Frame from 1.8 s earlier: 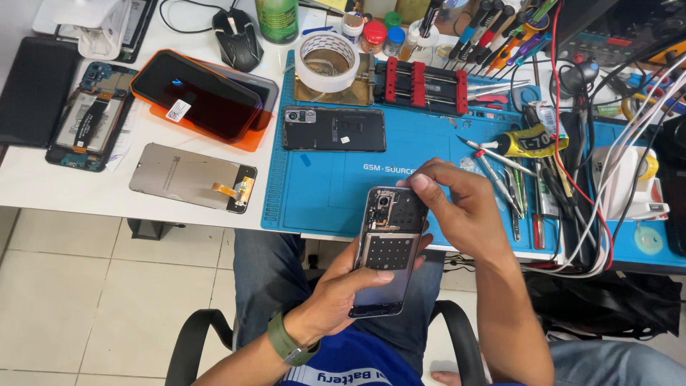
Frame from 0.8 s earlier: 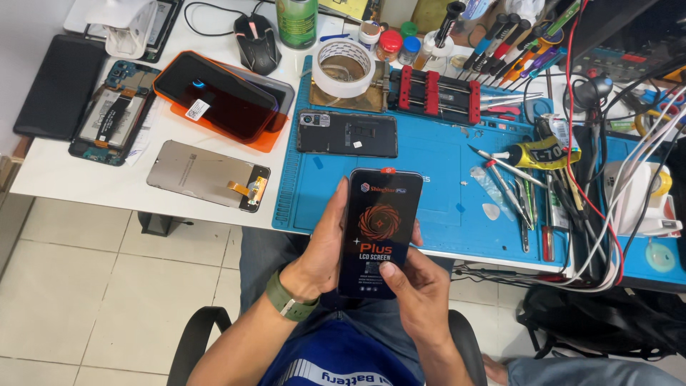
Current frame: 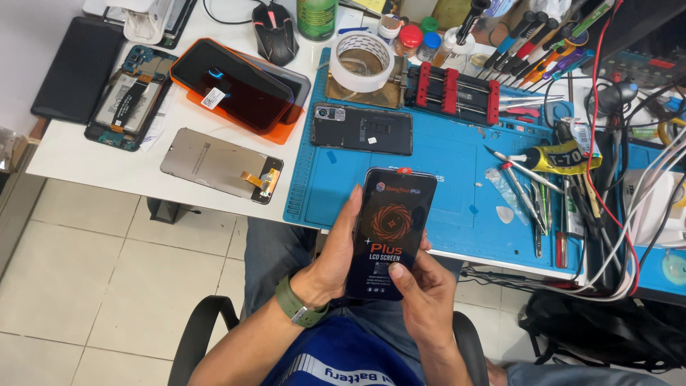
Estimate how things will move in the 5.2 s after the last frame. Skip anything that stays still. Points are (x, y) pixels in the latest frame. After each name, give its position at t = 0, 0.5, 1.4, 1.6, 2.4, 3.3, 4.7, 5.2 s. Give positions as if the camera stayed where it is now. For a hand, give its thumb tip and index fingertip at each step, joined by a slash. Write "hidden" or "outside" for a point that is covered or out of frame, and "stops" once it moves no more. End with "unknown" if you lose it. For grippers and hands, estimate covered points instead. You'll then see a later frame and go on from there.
smartphone with open back: (390, 234) (390, 234) (389, 242) (368, 205) (384, 255) (382, 203) (401, 224) (416, 225)
clear printed screen film: (390, 234) (390, 234) (391, 241) (370, 232) (381, 292) (393, 279) (506, 195) (267, 36)
left hand: (360, 194)/(421, 225) (362, 193)/(420, 230) (365, 201)/(426, 241) (330, 169)/(398, 191) (334, 244)/(406, 191) (344, 156)/(409, 188) (386, 257)/(357, 190) (178, 58)/(195, 77)
right hand: (395, 270)/(389, 255) (394, 270)/(389, 255) (415, 195)/(417, 190) (389, 277)/(388, 272) (384, 331)/(385, 324) (398, 331)/(398, 326) (553, 101)/(553, 98) (328, 44)/(336, 37)

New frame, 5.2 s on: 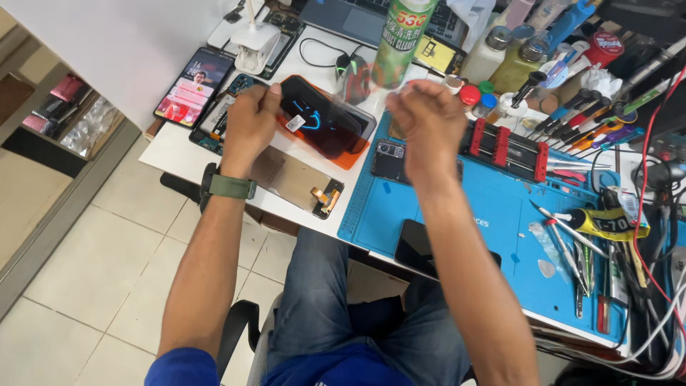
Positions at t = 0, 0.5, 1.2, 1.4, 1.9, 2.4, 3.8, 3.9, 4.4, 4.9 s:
clear printed screen film: (359, 84) (323, 82) (327, 130) (329, 136) (331, 120) (327, 103) (320, 113) (322, 114) (331, 98) (311, 51)
orange translucent film with white label: (324, 127) (324, 127) (324, 127) (324, 127) (332, 121) (328, 101) (320, 112) (322, 114) (331, 97) (311, 51)
left hand: (280, 91)/(285, 107) (280, 75)/(313, 99) (303, 105)/(309, 104) (304, 107)/(313, 111) (303, 95)/(312, 86) (307, 67)/(311, 62) (298, 130)/(270, 84) (286, 120)/(269, 80) (297, 126)/(282, 91) (296, 126)/(275, 89)
right hand: (408, 96)/(415, 91) (365, 95)/(372, 88) (368, 157)/(365, 156) (369, 164)/(368, 170) (370, 150)/(371, 147) (360, 133)/(362, 123) (350, 139)/(353, 132) (348, 142)/(349, 137) (354, 110)/(355, 103) (345, 100)/(350, 94)

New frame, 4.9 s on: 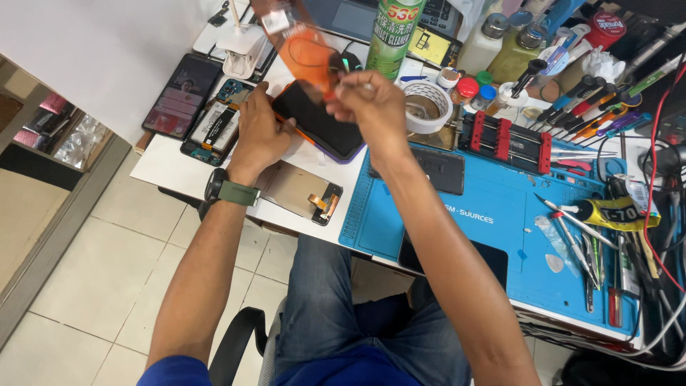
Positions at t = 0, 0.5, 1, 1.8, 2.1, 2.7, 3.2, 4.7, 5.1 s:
smartphone with open back: (463, 264) (463, 264) (463, 264) (465, 259) (477, 227) (469, 294) (477, 231) (463, 237) (463, 237)
clear printed screen film: (303, 51) (319, 120) (323, 118) (331, 114) stops
orange translucent film with white label: (303, 51) (319, 120) (323, 118) (331, 114) stops
small white SIM card: (427, 177) (427, 177) (427, 177) (427, 177) (427, 177) (427, 177) (427, 177) (440, 164) (442, 162)
left hand: (292, 128)/(269, 91) (291, 128)/(281, 90) (294, 130)/(294, 110) (422, 280)/(442, 218) (454, 256)/(427, 177) (458, 299)/(446, 243) (421, 178)/(431, 166) (441, 168)/(438, 157) (441, 167)/(439, 157)
right hand: (341, 100)/(346, 93) (354, 145)/(350, 139) (357, 146)/(357, 138) (479, 305)/(485, 247) (465, 280)/(510, 231) (494, 280)/(505, 244) (506, 265)/(500, 249) (453, 181)/(452, 173) (461, 180)/(458, 173)

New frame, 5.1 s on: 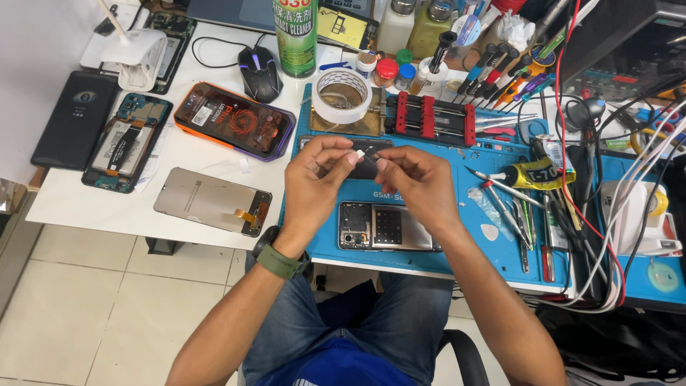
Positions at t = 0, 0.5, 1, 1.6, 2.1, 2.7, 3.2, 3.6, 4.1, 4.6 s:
smartphone with open back: (390, 227) (390, 227) (390, 227) (390, 227) (390, 227) (385, 231) (422, 203) (394, 237) (383, 235) (387, 225)
black SIM tray: (372, 155) (385, 164) (379, 173) (387, 170) (380, 178) (442, 169) (464, 164) (478, 193) (466, 208) (457, 210)
small white SIM card: (359, 154) (366, 174) (370, 181) (377, 186) (376, 185) (432, 174) (455, 172) (467, 204) (454, 216) (439, 210)
left hand: (355, 161)/(352, 151) (360, 175)/(370, 152) (365, 184)/(371, 152) (373, 192)/(366, 162) (373, 192)/(367, 167) (356, 269)/(346, 188) (425, 242)/(414, 162) (396, 251)/(414, 230) (390, 254)/(401, 211) (399, 250)/(408, 197)
right hand: (380, 170)/(377, 163) (390, 164)/(382, 169) (379, 171)/(375, 179) (380, 180)/(380, 171) (380, 192)/(378, 164) (438, 182)/(448, 159) (455, 179)/(465, 157) (471, 212)/(485, 176) (462, 222)/(474, 192) (451, 222)/(480, 199)

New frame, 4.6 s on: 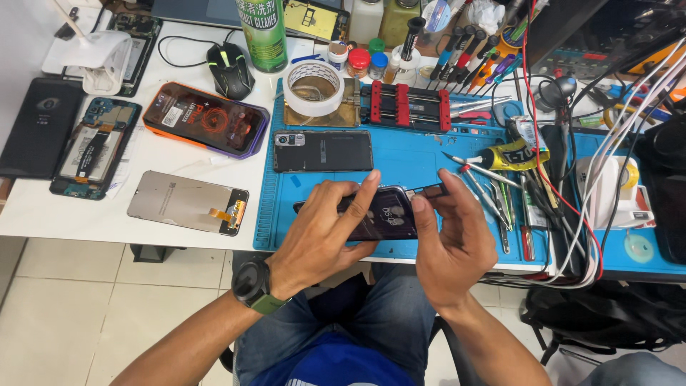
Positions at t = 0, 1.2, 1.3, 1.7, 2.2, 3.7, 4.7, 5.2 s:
smartphone with open back: (362, 213) (372, 203) (377, 209) (378, 224) (378, 220) (386, 203) (391, 203) (403, 176)
left hand: (377, 238)/(378, 183) (393, 241)/(360, 165) (400, 245)/(361, 166) (372, 176)/(378, 153) (373, 163)/(382, 160) (371, 184)/(366, 161) (368, 176)/(383, 153) (324, 172)/(317, 134)
right hand: (422, 205)/(449, 180) (403, 201)/(414, 181) (408, 204)/(418, 192) (411, 186)/(413, 174) (417, 170)/(413, 165) (411, 185)/(420, 168) (425, 181)/(429, 172) (429, 169)/(436, 153)

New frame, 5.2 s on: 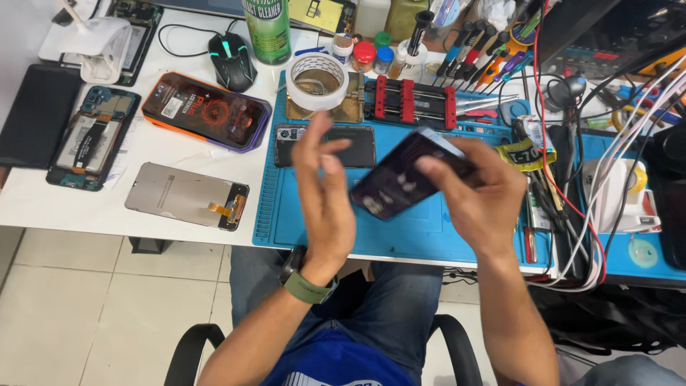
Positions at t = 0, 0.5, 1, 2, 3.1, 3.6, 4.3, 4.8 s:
smartphone with open back: (407, 175) (348, 198) (374, 240) (391, 257) (344, 207) (358, 217) (362, 212) (361, 211)
left hand: (327, 169)/(321, 129) (350, 183)/(382, 190) (372, 222)/(404, 245) (364, 243)/(415, 284) (295, 195)/(361, 185) (331, 207)/(379, 193) (292, 188)/(285, 109) (289, 192)/(303, 107)
right hand: (434, 168)/(443, 152) (368, 244)/(410, 207) (377, 243)/(422, 192) (375, 216)/(421, 207) (379, 255)/(401, 238) (389, 250)/(396, 220) (393, 239)/(377, 232) (373, 206)/(379, 162)

